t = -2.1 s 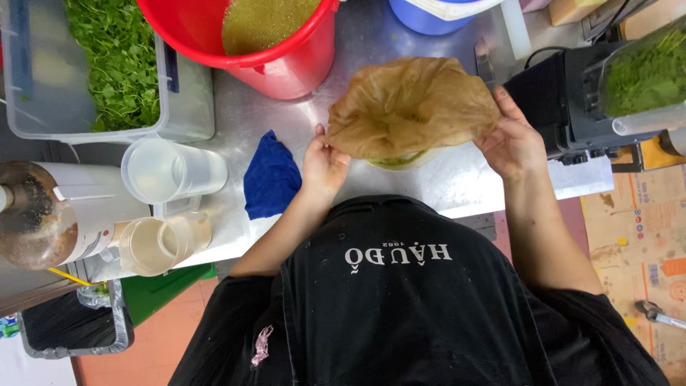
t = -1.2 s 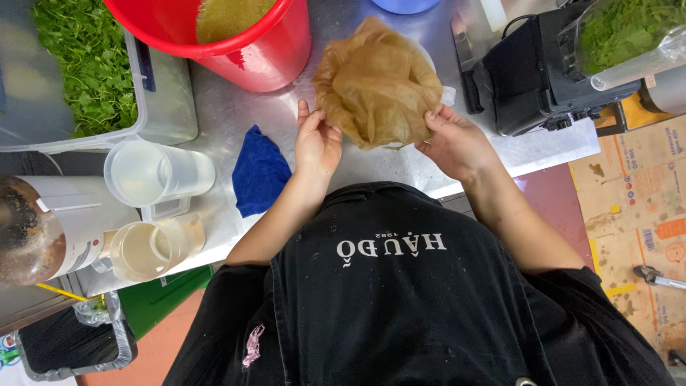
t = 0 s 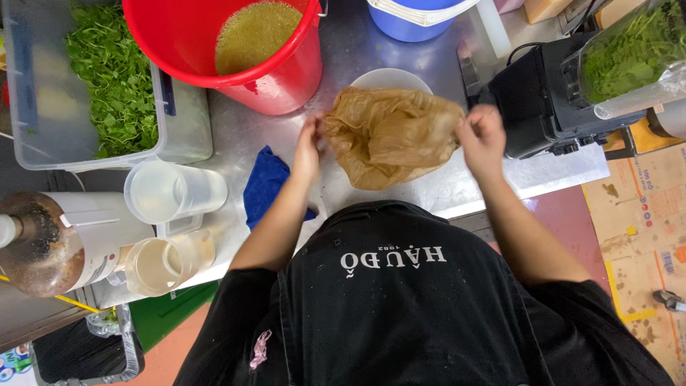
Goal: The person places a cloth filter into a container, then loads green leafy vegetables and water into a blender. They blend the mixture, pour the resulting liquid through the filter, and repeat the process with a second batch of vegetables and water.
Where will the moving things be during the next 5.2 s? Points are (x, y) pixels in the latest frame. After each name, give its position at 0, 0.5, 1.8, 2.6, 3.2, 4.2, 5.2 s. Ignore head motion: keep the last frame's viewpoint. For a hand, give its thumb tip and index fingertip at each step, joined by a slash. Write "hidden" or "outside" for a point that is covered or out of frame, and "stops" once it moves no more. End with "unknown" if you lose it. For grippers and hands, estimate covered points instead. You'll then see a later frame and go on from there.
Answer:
brown cloth filter bag: (392, 135) (385, 123) (380, 113) (354, 101) (365, 92) (374, 99) (382, 99)
blue cleaning cloth: (265, 187) (265, 187) (265, 187) (265, 187) (265, 187) (265, 187) (335, 166)
left hand: (312, 125)/(320, 115) (359, 81)/(356, 73) (339, 170)/(348, 175) (285, 152)/(290, 148) (279, 122)/(290, 110) (393, 120)/(372, 111) (348, 185)/(341, 173)
right hand: (465, 120)/(469, 126) (445, 90)/(443, 92) (443, 147)/(444, 136) (360, 147)/(372, 133) (409, 133)/(415, 108) (474, 119)/(467, 105) (468, 180)/(468, 176)

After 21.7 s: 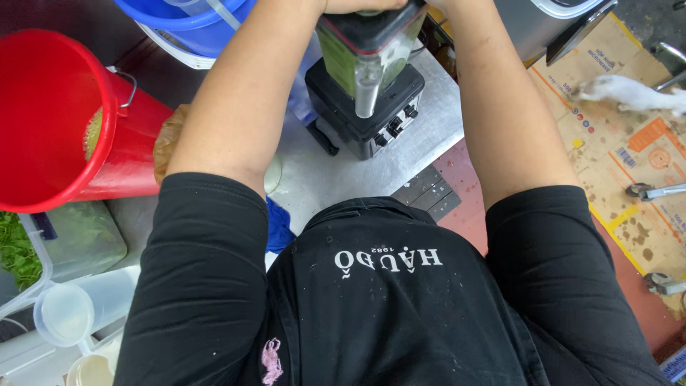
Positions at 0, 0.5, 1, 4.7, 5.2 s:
left hand: (399, 15)/(371, 2) (406, 3)/outside (382, 5)/outside unknown

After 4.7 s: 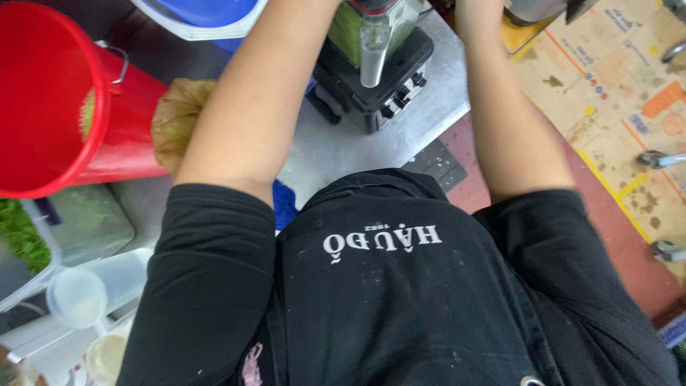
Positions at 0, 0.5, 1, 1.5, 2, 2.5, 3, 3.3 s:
clear blender jar with black lid: (375, 27) (375, 27) (375, 27) (365, 13) (337, 5) (280, 172) (319, 191) (315, 194)
right hand: (444, 30)/(449, 45) (396, 113)/(395, 119) (456, 38)/(451, 39) (414, 8)/(407, 11) outside (328, 152)/(310, 135) (338, 170)/(323, 164) (306, 170)/(304, 159)

